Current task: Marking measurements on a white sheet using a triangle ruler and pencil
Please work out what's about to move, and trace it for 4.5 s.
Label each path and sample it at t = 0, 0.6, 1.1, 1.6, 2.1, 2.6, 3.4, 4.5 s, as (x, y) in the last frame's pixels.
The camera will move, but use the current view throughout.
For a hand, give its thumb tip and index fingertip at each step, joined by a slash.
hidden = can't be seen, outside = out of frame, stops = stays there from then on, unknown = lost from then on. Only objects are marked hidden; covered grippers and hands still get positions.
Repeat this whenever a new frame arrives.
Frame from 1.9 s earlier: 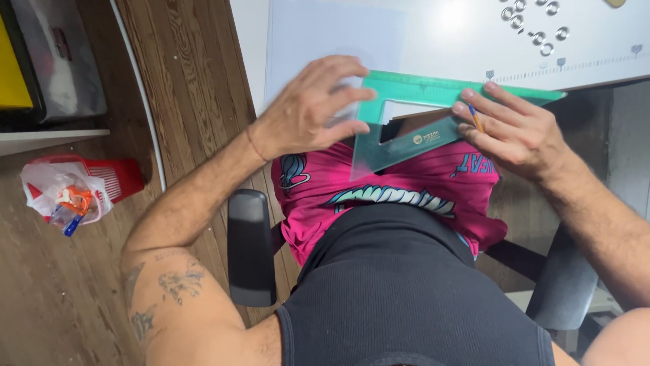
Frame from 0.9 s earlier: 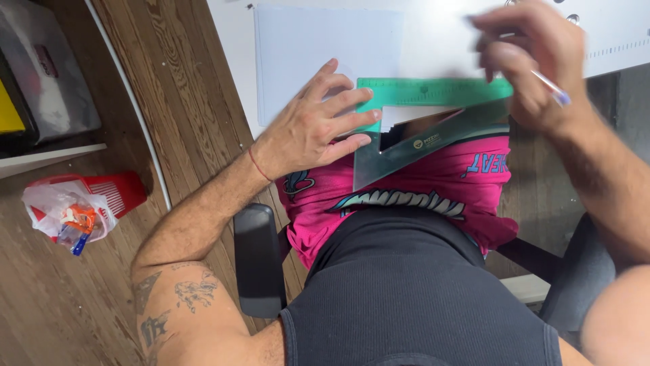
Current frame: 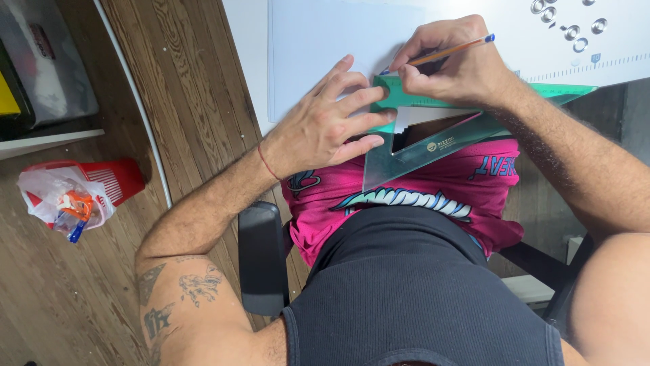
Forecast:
green transparent triangle ruler: (442, 117) (447, 116) (446, 158) (415, 127) stops
orange pen with blue ends: (440, 54) (461, 120) (466, 153) (444, 122) (453, 137) (453, 136) (511, 102) (536, 78)
white sheet: (337, 53) (347, 62) (380, 64) stops
left hand: (383, 140)/(392, 118) (336, 93)/(307, 55) (351, 63)/(366, 29) unknown
right hand: (409, 68)/(398, 68) (477, 131)/(449, 125) (468, 157)/(449, 158) (433, 132)/(420, 128) (439, 135)/(420, 126) (442, 135)/(421, 125) (463, 130)/(479, 92) (534, 67)/(495, 44)

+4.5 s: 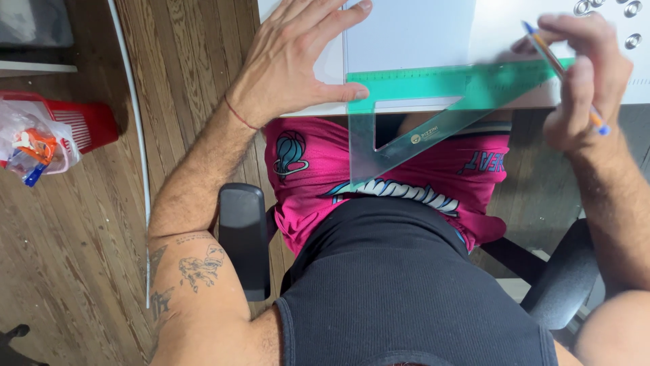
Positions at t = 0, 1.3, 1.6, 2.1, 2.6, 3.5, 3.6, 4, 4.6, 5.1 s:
green transparent triangle ruler: (425, 110) (423, 110) (427, 110) (424, 110) (425, 110) (545, 153) outside outside (515, 111) (453, 124)
orange pen with blue ends: (565, 78) (455, 54) (534, 33) (508, 51) (511, 50) (636, 201) outside outside (585, 196) (535, 149)
white sheet: hidden hidden hidden hidden hidden hidden hidden (417, 34) (412, 36) (376, 49)
left hand: (366, 96)/(367, 8) (365, 95)/(367, 9) (368, 96)/(370, 12) (366, 96)/(370, 11) (367, 95)/(369, 10) (379, 142)/(390, 59) (376, 137)/(388, 84) unknown
right hand: (568, 65)/(527, 37) (419, 63)/(408, 64) (473, 38)/(466, 40) (459, 61)/(451, 64) (465, 62)/(451, 64) (619, 164)/(632, 137) outside outside (562, 164)/(559, 155) (523, 136)/(496, 133)

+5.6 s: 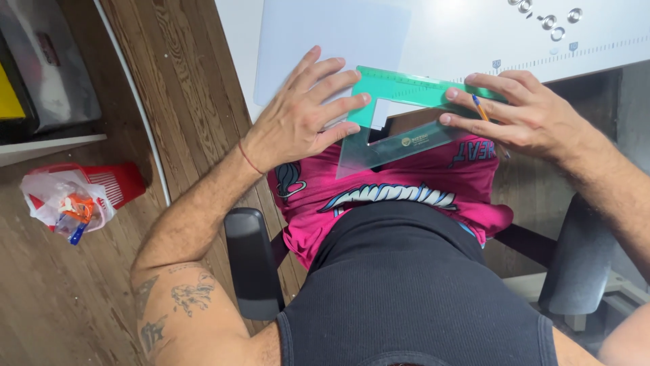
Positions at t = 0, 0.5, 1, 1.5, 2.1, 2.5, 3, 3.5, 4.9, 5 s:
green transparent triangle ruler: (414, 114) (416, 111) (420, 112) (419, 112) (419, 111) (415, 112) (468, 127) (386, 113) stops
orange pen with blue ends: (487, 120) (487, 116) (523, 66) (424, 58) (433, 51) (451, 115) (517, 117) (428, 101) (433, 105) (433, 105)
white sheet: (330, 56) (330, 56) (330, 56) (330, 56) (330, 56) (330, 56) (352, 68) (348, 58) (341, 53) (341, 53)
left hand: (360, 126)/(363, 99) (361, 125)/(364, 96) (363, 124)/(367, 95) (363, 125)/(367, 95) (363, 124)/(367, 96) (361, 125)/(365, 96) (326, 86)/(324, 29) (332, 104)/(323, 36) (341, 128)/(323, 33) (340, 132)/(323, 33)
right hand: (475, 118)/(443, 115) (475, 115)/(445, 112) (489, 45)/(474, 22) (388, 65)/(391, 62) (397, 51)/(400, 49) (455, 121)/(438, 114) (504, 142)/(493, 123) (418, 118)/(407, 109) (411, 121)/(405, 107) (412, 121)/(405, 107)

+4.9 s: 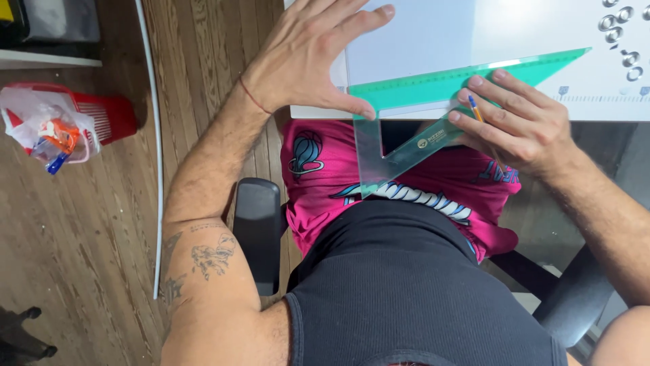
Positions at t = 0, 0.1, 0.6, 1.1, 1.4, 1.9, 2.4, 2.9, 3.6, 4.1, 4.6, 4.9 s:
green transparent triangle ruler: (431, 112) (432, 112) (432, 111) (433, 112) (431, 112) (429, 112) (430, 112) (430, 112) (431, 112) (431, 111) (443, 144) (521, 181)
orange pen with blue ends: (480, 120) (480, 120) (481, 124) (490, 106) (495, 69) (454, 63) (454, 63) (502, 50) (503, 50) (510, 45) (495, 138) (609, 217)
left hand: (378, 122)/(388, 14) (376, 126)/(388, 14) (374, 125)/(389, 13) (375, 113)/(389, 16) (376, 114)/(388, 16) (373, 115)/(385, 15) (372, 115)/(387, 16) (376, 115)/(387, 15) (376, 114)/(387, 16) (374, 114)/(389, 16) (381, 97)/(384, 20) (359, 123)/(368, 96)
right hand: (451, 130)/(451, 115) (452, 130)/(451, 114) (453, 130)/(450, 114) (467, 167)/(466, 109) (461, 55)/(449, 44) (415, 75)/(408, 73) (420, 72)/(412, 71) (462, 65)/(448, 64) (463, 65)/(450, 66) (472, 62)/(453, 63) (496, 147)/(473, 140) (572, 185)/(574, 181)

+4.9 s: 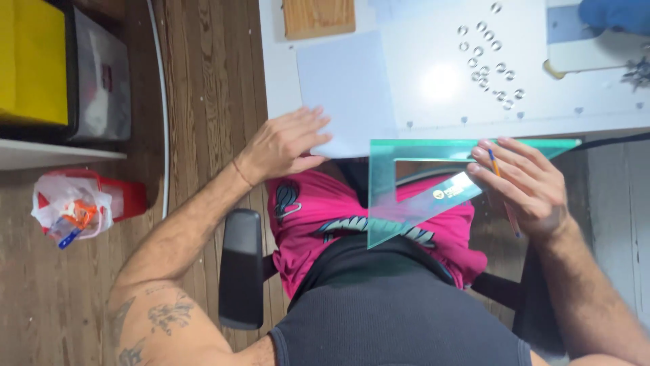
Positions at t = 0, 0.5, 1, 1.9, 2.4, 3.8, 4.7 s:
green transparent triangle ruler: (439, 175) (420, 200) (418, 194) (399, 154) (397, 154) (394, 152) (399, 166)
orange pen with blue ends: (503, 189) (492, 203) (478, 213) (439, 171) (436, 168) (401, 111) (435, 167)
white sheet: hidden (350, 102) (344, 107) (333, 100) (333, 100) (333, 100) (329, 106)
right hand: (474, 172)/(470, 166) (471, 193)/(454, 185) (452, 193)/(448, 191) (432, 163)/(419, 161) (429, 164)/(416, 160) (372, 113)/(368, 112) (424, 175)/(414, 170)

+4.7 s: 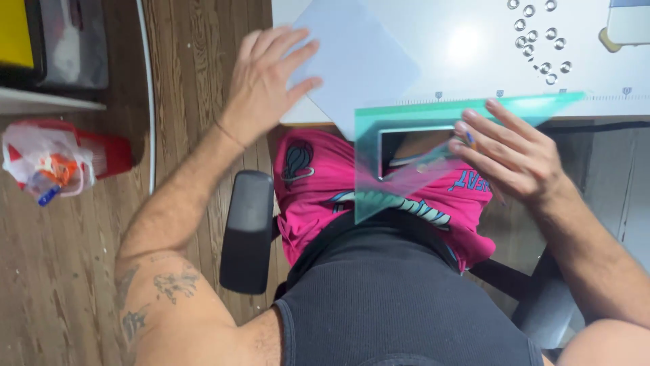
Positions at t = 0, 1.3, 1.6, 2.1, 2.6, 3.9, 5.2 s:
green transparent triangle ruler: (431, 140) (377, 103) (377, 102) (377, 103) (378, 104) (372, 104) (372, 104)
orange pen with blue ends: (473, 144) (453, 96) (452, 98) (453, 97) (452, 101) (392, 70) (427, 50)
left hand: (321, 81)/(317, 45) (326, 99)/(314, 51) (327, 98)/(313, 51) (327, 96)/(314, 51) (326, 99)/(314, 51) stops
right hand: (458, 151)/(449, 145) (414, 110)/(426, 79) (414, 105)/(427, 82) (415, 104)/(428, 82) (414, 109)/(428, 86) (359, 76)/(355, 73) (396, 61)/(390, 62)

